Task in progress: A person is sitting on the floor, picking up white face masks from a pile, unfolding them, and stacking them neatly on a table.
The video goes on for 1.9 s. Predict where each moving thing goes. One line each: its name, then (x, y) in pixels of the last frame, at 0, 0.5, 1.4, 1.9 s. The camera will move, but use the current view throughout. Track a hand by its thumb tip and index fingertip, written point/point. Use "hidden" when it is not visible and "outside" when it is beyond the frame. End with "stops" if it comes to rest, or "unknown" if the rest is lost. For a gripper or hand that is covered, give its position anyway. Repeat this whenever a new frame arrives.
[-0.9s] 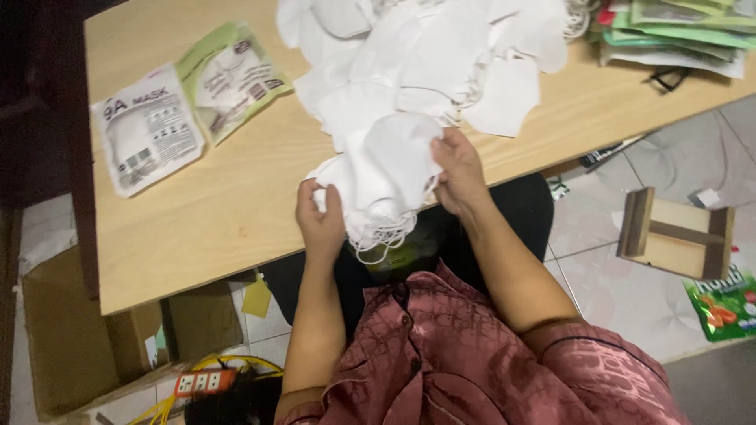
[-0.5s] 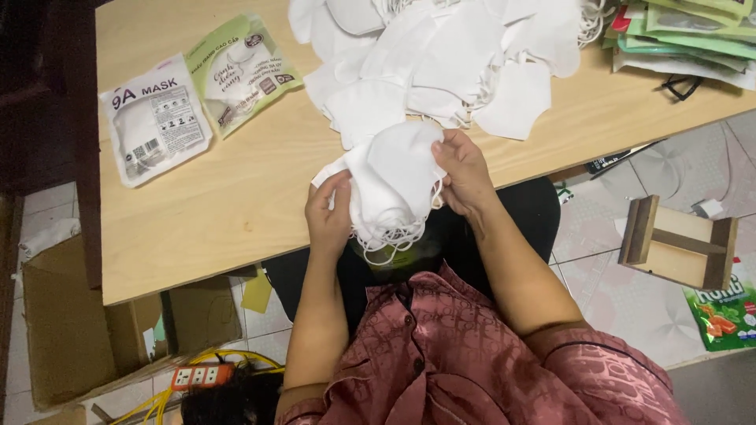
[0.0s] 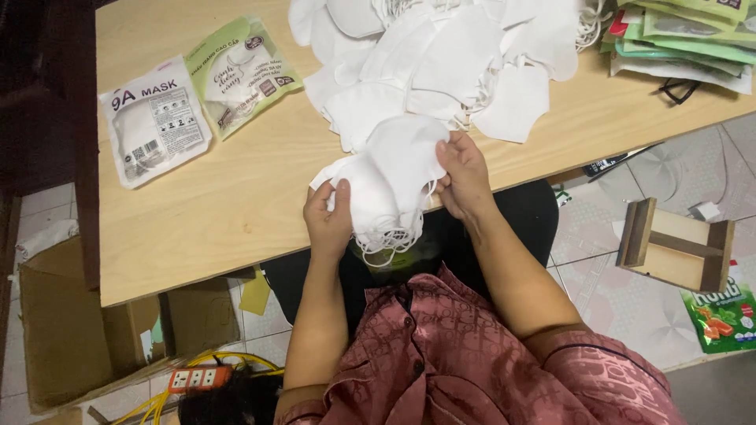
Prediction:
white face mask: (406, 158) (378, 184) (369, 185) hidden
white face mask: (365, 111) (365, 111) (398, 95) (403, 153)
right hand: (441, 141)/(439, 138) (421, 145)/(420, 146) (443, 99)/(447, 103) (425, 164)/(426, 169)

